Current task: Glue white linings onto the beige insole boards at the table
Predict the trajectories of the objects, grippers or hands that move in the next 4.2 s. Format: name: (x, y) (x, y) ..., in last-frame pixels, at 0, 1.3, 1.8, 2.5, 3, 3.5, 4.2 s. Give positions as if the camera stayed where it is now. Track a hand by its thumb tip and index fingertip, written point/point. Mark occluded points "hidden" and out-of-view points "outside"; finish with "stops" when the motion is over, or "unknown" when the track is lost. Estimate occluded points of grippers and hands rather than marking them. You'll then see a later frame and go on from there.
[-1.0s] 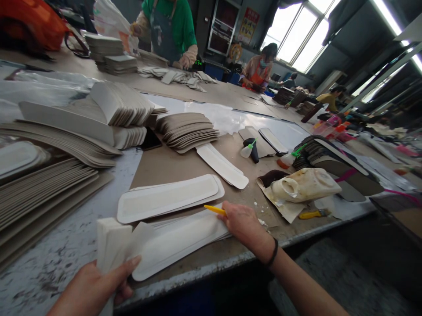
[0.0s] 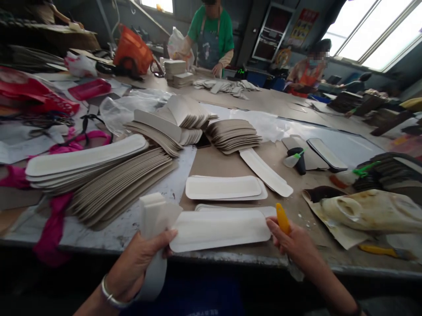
yellow-handled glue brush: (285, 226) (286, 241) (290, 243) (278, 183) (252, 209) (246, 221) (289, 224)
bundle of white lining strips: (156, 230) (154, 231) (160, 212) (167, 190) (185, 221) stops
insole board with white lining: (221, 229) (218, 236) (218, 238) (223, 186) stops
right hand: (269, 220)/(268, 225) (263, 231)/(269, 244) (269, 231)/(274, 250) (269, 182)/(275, 193) (257, 199)/(240, 205) (239, 211)/(238, 216) (281, 217)/(279, 220)

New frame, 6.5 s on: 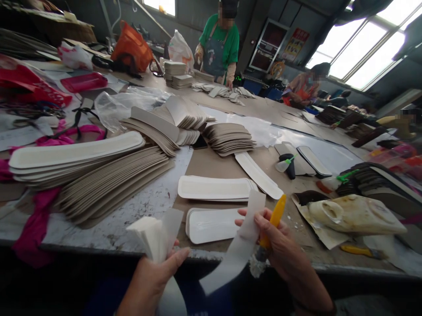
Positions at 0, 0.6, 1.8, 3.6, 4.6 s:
yellow-handled glue brush: (270, 230) (215, 213) (258, 215) (273, 222) (278, 229)
bundle of white lining strips: (178, 232) (175, 224) (181, 220) (166, 223) (161, 220)
white lining strip: (241, 248) (231, 234) (223, 227) (220, 224) (217, 227)
right hand: (254, 215)/(254, 223) (212, 222)/(218, 228) (262, 218)/(263, 221) (268, 220)/(263, 219) (260, 223)/(267, 235)

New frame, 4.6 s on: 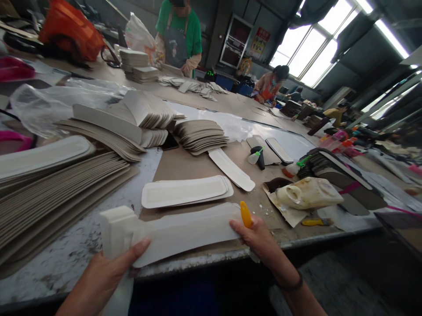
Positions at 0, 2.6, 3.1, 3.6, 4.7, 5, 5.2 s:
yellow-handled glue brush: (247, 222) (315, 187) (306, 196) (308, 208) (233, 221) (256, 216) (262, 217)
bundle of white lining strips: (119, 241) hidden hidden (150, 228) (148, 231) stops
rounded insole board: (188, 233) (185, 191) stops
white lining strip: (188, 233) (185, 192) stops
right hand: (231, 220)/(239, 229) (308, 182)/(305, 185) (298, 195)/(296, 193) (302, 200)/(299, 205) (223, 217)/(225, 221) (248, 211)/(248, 215) (253, 212)/(252, 215)

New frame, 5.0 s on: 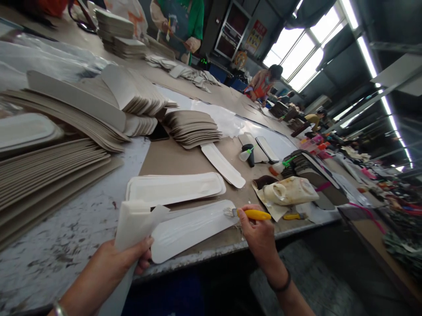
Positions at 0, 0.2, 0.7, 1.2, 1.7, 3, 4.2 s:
yellow-handled glue brush: (249, 214) (255, 216) (206, 228) (224, 225) (185, 224) (233, 211) (241, 217)
bundle of white lining strips: (134, 233) (133, 233) (116, 258) (114, 277) (124, 250) (134, 240) (121, 246)
white lining strip: hidden hidden (141, 238) (183, 245) (198, 249) (193, 232) (189, 234)
left hand: (157, 238)/(147, 256) (157, 236)/(148, 256) (152, 254)/(155, 263) (150, 273)/(149, 272) (155, 247)/(147, 259) (163, 243)/(144, 270) (153, 245)/(135, 271)
right hand: (241, 209)/(241, 213) (247, 210)/(245, 213) (193, 226)/(189, 232) (203, 221)/(207, 223) (175, 233)/(179, 241) (234, 214)/(234, 216) (238, 215)/(233, 217)

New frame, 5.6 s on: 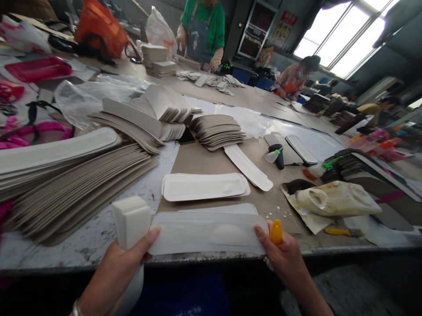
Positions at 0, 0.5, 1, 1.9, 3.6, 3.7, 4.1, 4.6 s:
yellow-handled glue brush: (275, 236) (275, 233) (272, 226) (267, 210) (262, 212) (262, 210) (259, 199) (258, 201)
bundle of white lining strips: (133, 232) (136, 228) (139, 224) (138, 210) hidden (130, 211) (134, 198) (132, 196)
rounded insole board: (208, 233) (204, 232) (207, 226) (203, 211) (194, 217) (198, 214) (201, 201) (195, 203)
white lining strip: (208, 234) (202, 233) (205, 228) (202, 214) (193, 220) (197, 216) (202, 203) (194, 206)
right hand: (256, 225)/(266, 245) (265, 219)/(259, 236) (252, 215)/(256, 226) (243, 203)/(249, 214) (245, 207)/(247, 217) (245, 206)/(248, 217) (241, 193)/(250, 208) (237, 197)/(245, 207)

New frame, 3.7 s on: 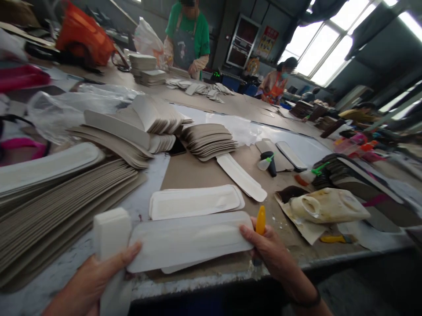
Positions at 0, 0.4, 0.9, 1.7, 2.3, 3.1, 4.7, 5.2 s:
yellow-handled glue brush: (260, 229) (256, 216) (255, 218) (261, 229) (263, 229) (257, 229) (257, 212) (244, 195)
bundle of white lining strips: (112, 243) (117, 228) (116, 225) (114, 242) (122, 241) (111, 239) (117, 225) (130, 209)
rounded insole board: (191, 241) (196, 226) (187, 228) (193, 241) (196, 240) (194, 237) (192, 222) (196, 209)
white lining strip: (191, 241) (196, 226) (187, 229) (193, 241) (196, 240) (194, 237) (192, 222) (196, 210)
left hand: (147, 236)/(151, 238) (148, 225)/(152, 224) (151, 226)/(141, 232) (150, 245)/(152, 229) (154, 240)/(159, 232) (144, 230)/(150, 229) (148, 227)/(134, 246) (156, 220)/(141, 235)
right hand: (242, 227)/(245, 236) (237, 211)/(247, 225) (233, 215)/(242, 224) (238, 225)/(244, 235) (242, 223)/(247, 232) (236, 223)/(243, 235) (238, 207)/(247, 218) (243, 196)/(246, 200)

